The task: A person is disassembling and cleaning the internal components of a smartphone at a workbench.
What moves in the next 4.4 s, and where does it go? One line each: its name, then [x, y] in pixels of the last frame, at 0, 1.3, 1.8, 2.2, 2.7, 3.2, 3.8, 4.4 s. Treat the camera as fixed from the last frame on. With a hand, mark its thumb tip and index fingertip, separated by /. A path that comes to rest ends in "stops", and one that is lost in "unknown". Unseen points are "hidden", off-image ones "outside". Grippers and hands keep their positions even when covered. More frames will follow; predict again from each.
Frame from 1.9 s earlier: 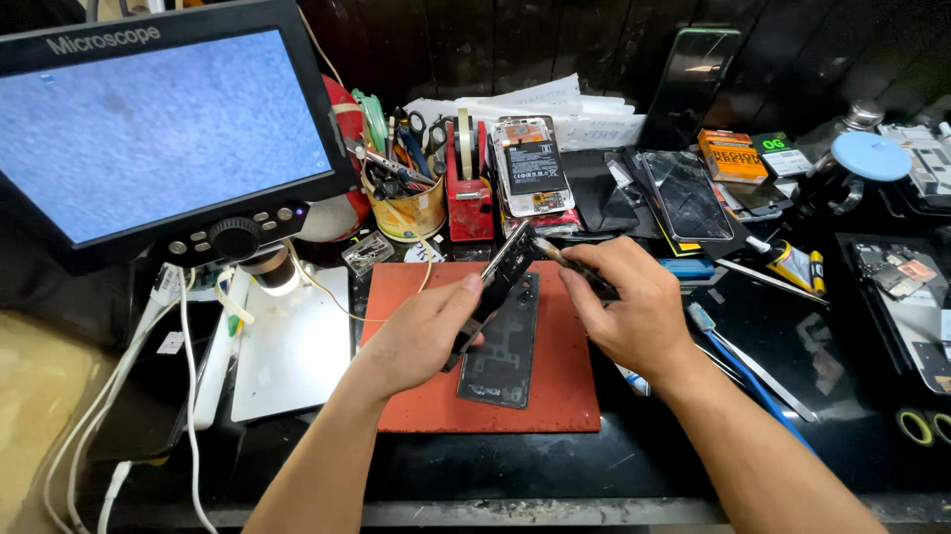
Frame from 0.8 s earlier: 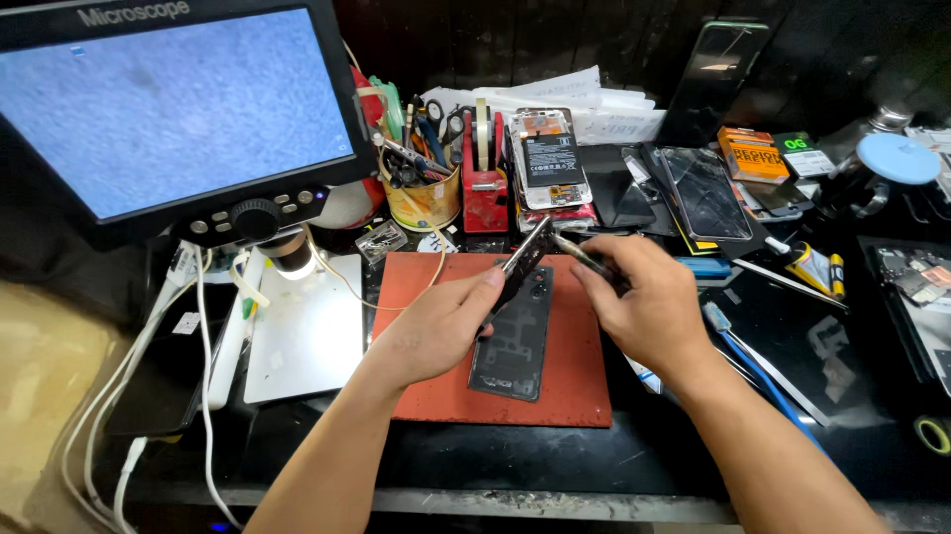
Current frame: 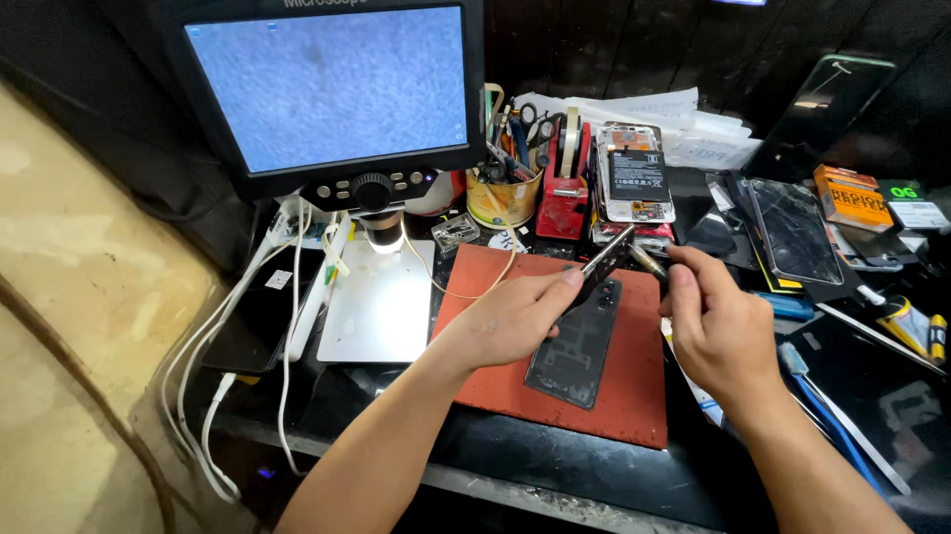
opened smartphone without back cover: [597, 271] [590, 293] [597, 283] [605, 275] [606, 270] [601, 270] [602, 273] [591, 277]
craft knife with brass collar: [654, 268] [658, 276] [670, 284] [668, 286] [655, 277] [656, 283] [660, 286] [678, 269]
left hand: [578, 275]/[587, 274] [570, 265]/[602, 296] [592, 276]/[605, 286] [591, 278]/[600, 295] [587, 269]/[600, 282] [592, 268]/[607, 280] [591, 273]/[607, 300] [571, 245]/[614, 290]
right hand: [666, 276]/[667, 253] [672, 280]/[663, 271] [662, 281]/[662, 267] [653, 284]/[656, 270] [654, 285]/[665, 261] [647, 287]/[659, 261] [651, 286]/[655, 262] [676, 278]/[672, 251]

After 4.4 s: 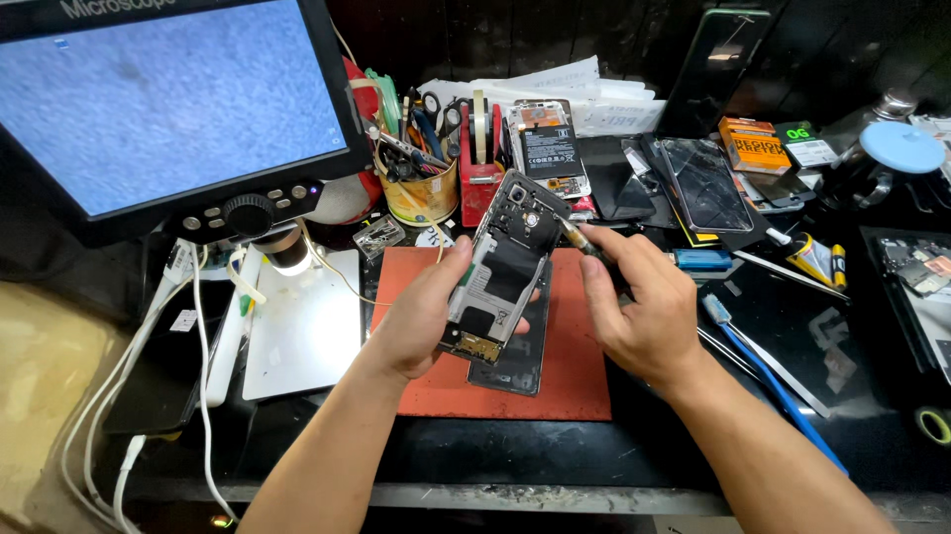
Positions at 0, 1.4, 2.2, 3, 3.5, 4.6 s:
opened smartphone without back cover: [504, 267] [505, 257] [516, 257] [524, 250] [503, 257] [509, 264]
craft knife with brass collar: [585, 246] [568, 270] [569, 268] [576, 273] [579, 271] [549, 289]
left hand: [476, 239]/[530, 277] [474, 239]/[528, 272] [496, 264]/[538, 275] [507, 266]/[530, 266] [491, 254]/[510, 233] [499, 264]/[510, 260]
right hand: [585, 255]/[578, 229] [565, 274]/[568, 257] [563, 271]/[564, 255] [563, 273]/[565, 253] [571, 269]/[570, 252] [549, 293]/[542, 277]

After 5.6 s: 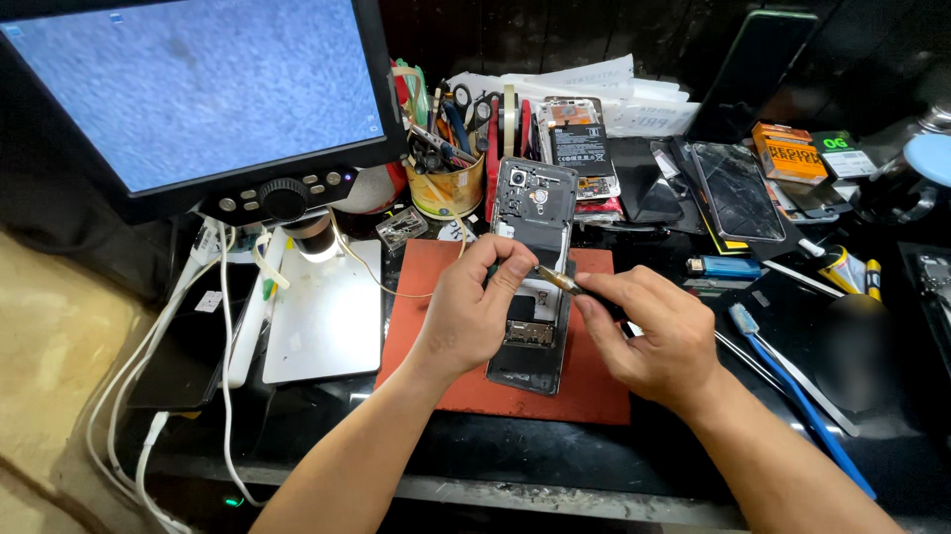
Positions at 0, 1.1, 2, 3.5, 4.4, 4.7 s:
craft knife with brass collar: [576, 291] [602, 261] [598, 264] [586, 283] [568, 286] [572, 283]
left hand: [524, 246]/[537, 256] [512, 276]/[544, 274] [522, 286]/[552, 282] [523, 272]/[540, 257] [522, 259]/[526, 268] [526, 259]/[536, 256]
right hand: [581, 294]/[575, 278] [605, 268]/[601, 252] [609, 267]/[610, 229] [584, 286]/[579, 266] [577, 293]/[570, 274] [574, 287]/[574, 270]

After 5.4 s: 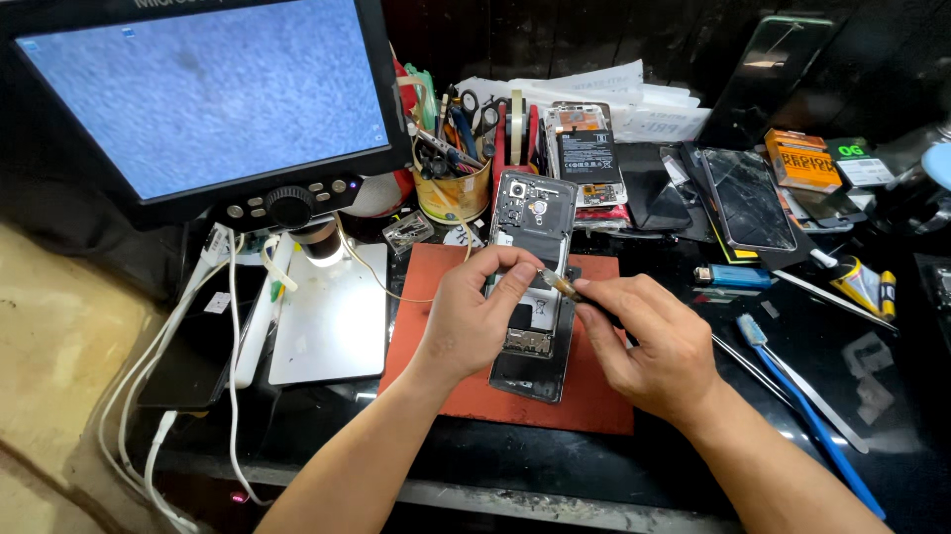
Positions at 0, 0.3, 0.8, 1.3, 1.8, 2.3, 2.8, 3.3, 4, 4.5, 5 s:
opened smartphone without back cover: [530, 263] [526, 250] [531, 250] [541, 249] [541, 247] [544, 250] [527, 259] [551, 289] [543, 294] stops
craft knife with brass collar: [580, 298] [599, 287] [604, 270] [612, 276] [605, 268] [610, 277] [637, 247] [602, 284] [595, 286] stops
left hand: [529, 265]/[539, 265] [522, 268]/[542, 263] [517, 284]/[548, 280] [524, 292]/[553, 288] [524, 294]/[555, 288] [524, 295]/[561, 293] [510, 278]/[520, 234] [487, 303]/[453, 247] [227, 214]/[229, 209] [227, 217]/[225, 210] [228, 219]/[222, 204]
right hand: [579, 303]/[573, 287] [595, 290]/[595, 275] [611, 275]/[605, 271] [609, 281]/[612, 239] [627, 267]/[618, 236] [601, 280]/[609, 241] [626, 279]/[614, 235] [569, 298]/[568, 292] [563, 301]/[559, 290] stops

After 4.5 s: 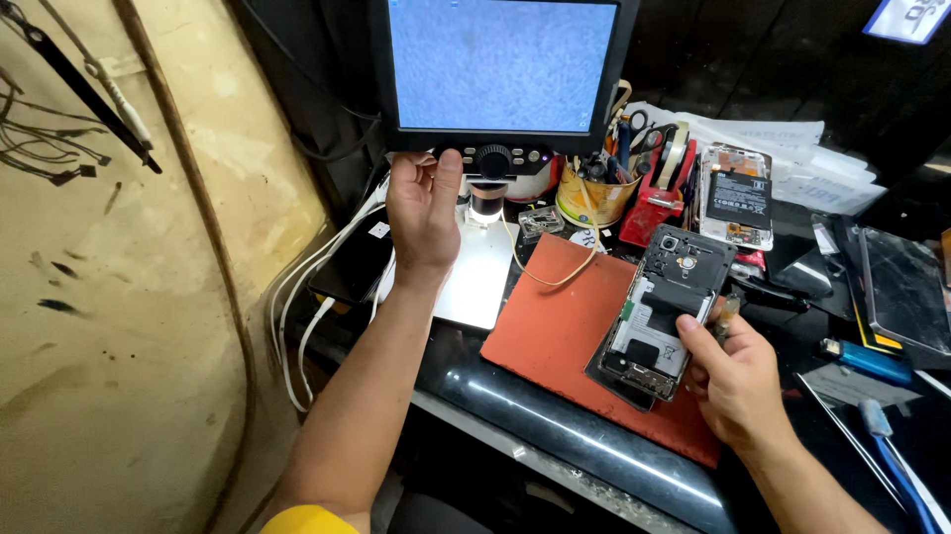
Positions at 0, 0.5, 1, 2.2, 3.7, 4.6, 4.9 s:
opened smartphone without back cover: [666, 311] [665, 313] [667, 315] [661, 293] [652, 280] [675, 281] [681, 284]
craft knife with brass collar: [724, 319] [724, 319] [734, 328] [713, 311] [727, 311] [786, 302] [784, 299]
left hand: [451, 159]/[444, 154] [452, 160]/[445, 148] [547, 267]/[541, 248] [679, 290]/[682, 276] [658, 286]/[681, 277] [658, 307]/[693, 309] [654, 311]/[691, 315]
right hand: [685, 322]/[684, 311] [688, 321]/[686, 315] [691, 321]/[690, 326] [719, 325]/[720, 301] [737, 321]/[732, 306] [784, 306]/[781, 289] [780, 308]/[783, 286]

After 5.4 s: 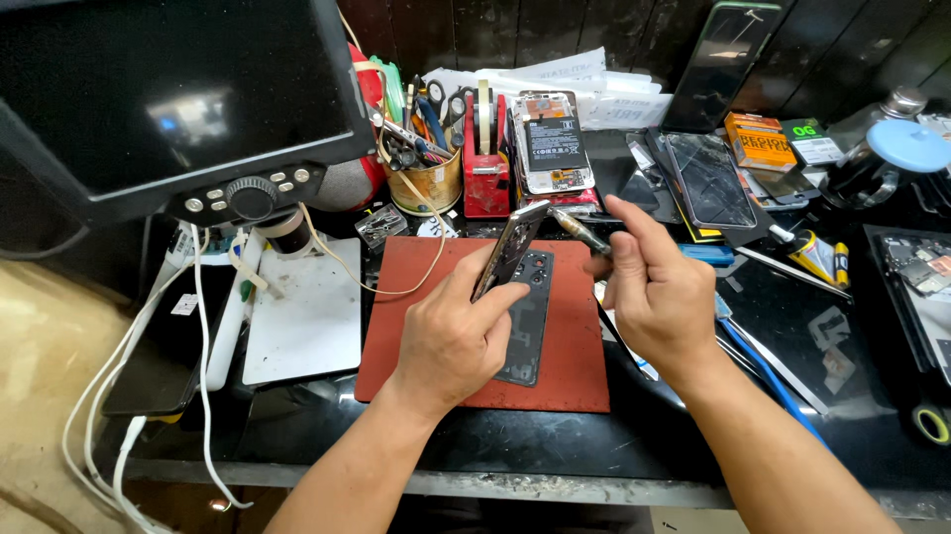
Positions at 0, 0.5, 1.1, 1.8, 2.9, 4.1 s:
opened smartphone without back cover: [505, 257] [510, 257] [507, 258] [486, 285] [480, 280] [492, 260]
craft knife with brass collar: [585, 237] [597, 245] [589, 241] [542, 294] [538, 294] [581, 260]
left hand: [494, 299]/[524, 292] [498, 299]/[529, 294] [497, 297]/[536, 283] [499, 277]/[499, 271] [489, 271]/[503, 270] [486, 292]/[520, 286]
right hand: [628, 236]/[607, 205] [591, 252]/[608, 202] [604, 241]/[596, 226] [540, 297]/[538, 283] [541, 298]/[537, 294] [578, 262]/[582, 236]

